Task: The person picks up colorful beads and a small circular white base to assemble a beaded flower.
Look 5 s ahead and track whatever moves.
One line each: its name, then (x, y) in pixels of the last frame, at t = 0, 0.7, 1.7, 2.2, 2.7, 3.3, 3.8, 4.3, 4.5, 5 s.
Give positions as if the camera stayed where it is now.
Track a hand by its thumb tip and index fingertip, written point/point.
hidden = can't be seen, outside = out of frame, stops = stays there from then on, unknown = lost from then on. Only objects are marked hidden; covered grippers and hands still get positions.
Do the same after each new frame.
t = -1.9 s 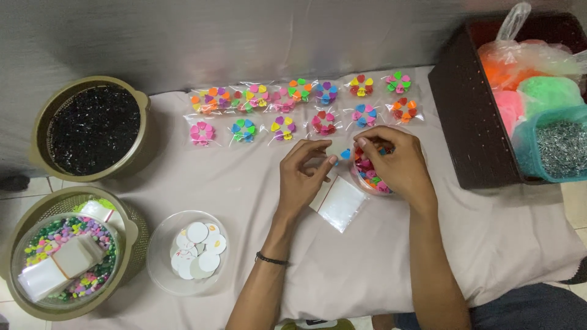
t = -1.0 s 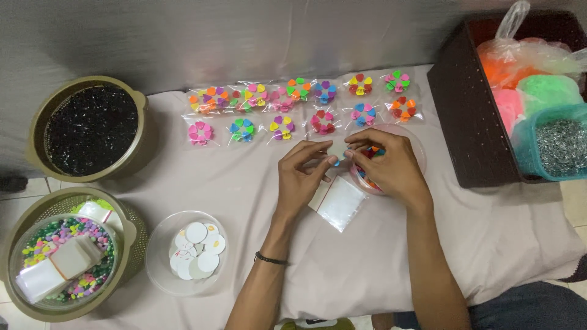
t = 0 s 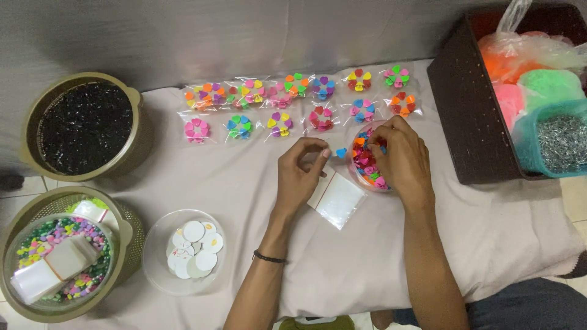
blue heart-shaped bead: hidden hidden hidden (367, 132) (355, 141) (347, 143) (350, 145) (344, 146) (338, 142) (336, 147)
left hand: (328, 150)/(326, 144) (328, 151)/(323, 141) (331, 152)/(325, 143) (330, 152)/(332, 142) (330, 153)/(333, 141) (329, 151)/(335, 141) (331, 152)/(333, 139) (332, 152)/(333, 139) (327, 149)/(329, 131) (324, 154)/(340, 139)
right hand: (374, 146)/(372, 145) (372, 153)/(366, 138) (374, 151)/(370, 145) (369, 136)/(368, 128) (352, 142)/(343, 131) (355, 154)/(345, 137) (355, 152)/(350, 137) (350, 156)/(346, 140) (366, 156)/(359, 147) (361, 166)/(360, 156)

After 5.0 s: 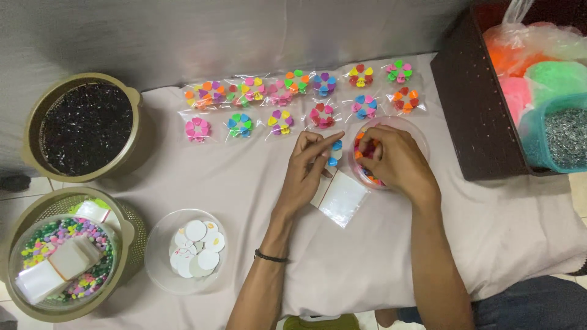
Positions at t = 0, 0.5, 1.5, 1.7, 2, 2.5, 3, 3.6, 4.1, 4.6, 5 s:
small round base of the blue and orange flower: (336, 153) (320, 153) (330, 148) (330, 148) (330, 147) (331, 150) (320, 144) (325, 145) (317, 144) stops
blue heart-shaped bead: (337, 145) (320, 145) (324, 141) (322, 142) (321, 141) (324, 145) (313, 138) (317, 141) (308, 142) hidden hidden
orange heart-shaped bead: hidden (361, 137) (337, 140) (337, 139) (336, 141) (333, 144) (322, 136) (328, 139) (315, 135) (311, 142) (310, 146)
left hand: (325, 152)/(341, 136) (311, 144)/(323, 137) (327, 148)/(327, 133) (329, 148)/(324, 134) (331, 150)/(323, 134) (334, 152)/(327, 137) (321, 144)/(311, 132) (327, 147)/(318, 134) (318, 143)/(318, 128) stops
right hand: (362, 164)/(361, 154) (363, 145)/(360, 130) (340, 145)/(339, 137) (339, 143)/(339, 139) (339, 145)/(337, 142) (337, 147)/(336, 143) (333, 160)/(330, 138) (341, 157)/(338, 130) (386, 138)/(381, 128) (376, 139)/(375, 136) (356, 141)/(354, 122)

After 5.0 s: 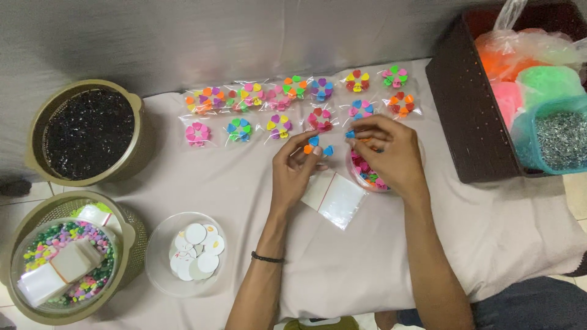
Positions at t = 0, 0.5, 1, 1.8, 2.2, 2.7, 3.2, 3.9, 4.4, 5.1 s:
small round base of the blue and orange flower: (317, 148) (311, 143) (317, 146) (324, 144) (325, 145) (331, 150) (335, 153) (324, 146) (326, 149) (323, 145)
blue heart-shaped bead: (350, 135) (339, 141) hidden hidden hidden hidden hidden hidden hidden hidden
orange heart-shaped bead: hidden hidden hidden (379, 146) (342, 140) (340, 146) (344, 155) (332, 149) (331, 155) (328, 152)
left hand: (320, 148)/(318, 130) (311, 141)/(305, 122) (320, 146)/(316, 133) (324, 151)/(313, 131) (324, 149)/(320, 131) (330, 154)/(327, 136) (334, 157)/(333, 138) (319, 147)/(317, 134) (322, 148)/(317, 133) (323, 151)/(317, 128)
right hand: (353, 144)/(351, 125) (341, 150)/(339, 132) (376, 152)/(371, 140) (374, 152)/(373, 143) (341, 149)/(342, 134) (342, 153)/(340, 143) (342, 144)/(339, 136) (374, 127)/(372, 132) (377, 150)/(375, 144) (374, 155)/(367, 145)

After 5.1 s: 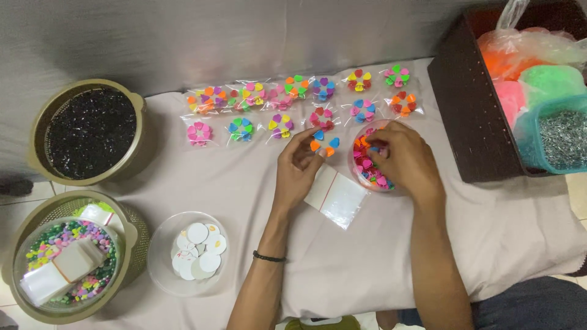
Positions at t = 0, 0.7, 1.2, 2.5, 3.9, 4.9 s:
small round base of the blue and orange flower: (324, 144) (325, 145) (325, 145) (334, 150) (361, 123) (340, 147)
orange heart-shaped bead: hidden hidden (368, 134) (340, 139) hidden hidden
left hand: (324, 150)/(318, 127) (331, 153)/(321, 126) (330, 153)/(325, 126) (337, 158)/(334, 135) (333, 175)/(336, 150) (321, 163)/(327, 159)
right hand: (375, 154)/(368, 144) (375, 151)/(368, 137) (372, 140)/(367, 129) (342, 142)/(344, 142) (370, 119)/(370, 109) (346, 145)/(340, 126)

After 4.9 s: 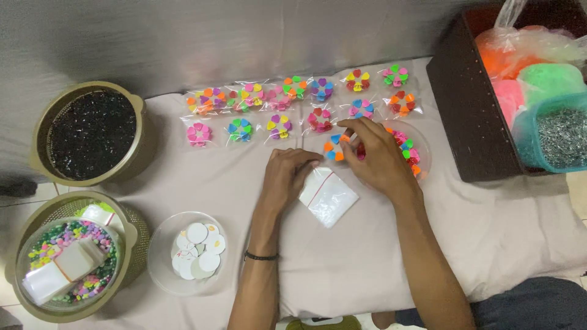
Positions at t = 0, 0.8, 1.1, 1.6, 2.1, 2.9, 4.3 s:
small round base of the blue and orange flower: (338, 148) (326, 150) (319, 167) (315, 173) (322, 149) (340, 128) (339, 129)
small clear plastic bag: (327, 194) (323, 188) (321, 190) (306, 166) (311, 149) (323, 144) (323, 147)
left hand: (319, 163)/(325, 160) (316, 161)/(319, 158) (306, 155)/(311, 153) (283, 141)/(292, 141) (310, 154)/(302, 130) (321, 158)/(309, 147) (322, 162)/(304, 133)
right hand: (343, 146)/(337, 126) (338, 146)/(334, 137) (324, 162)/(320, 155) (322, 168)/(318, 157) (329, 147)/(328, 133) (349, 127)/(351, 115) (347, 130)/(348, 116)

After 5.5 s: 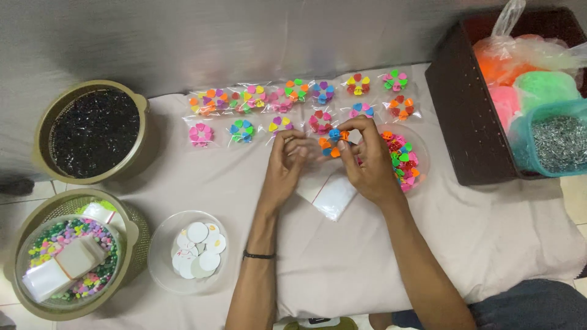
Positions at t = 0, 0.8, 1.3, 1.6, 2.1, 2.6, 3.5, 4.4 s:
small round base of the blue and orange flower: (334, 143) (341, 139) (320, 148) (322, 146) (317, 145) (320, 148) (314, 154) (304, 152)
small clear plastic bag: (316, 154) (319, 161) (317, 157) (319, 153) (316, 149) (318, 151) (314, 156) (305, 154)
left hand: (307, 148)/(302, 135) (338, 175)/(315, 124) (331, 168)/(312, 123) (342, 181)/(307, 119) (312, 149)/(293, 124) (313, 153)/(298, 128) (315, 149)/(310, 135) (308, 147)/(299, 131)
right hand: (344, 140)/(341, 127) (340, 140)/(341, 122) (326, 145)/(323, 137) (330, 151)/(334, 133) (326, 153)/(327, 137) (322, 155)/(333, 137) (323, 150)/(319, 143) (322, 155)/(317, 153)

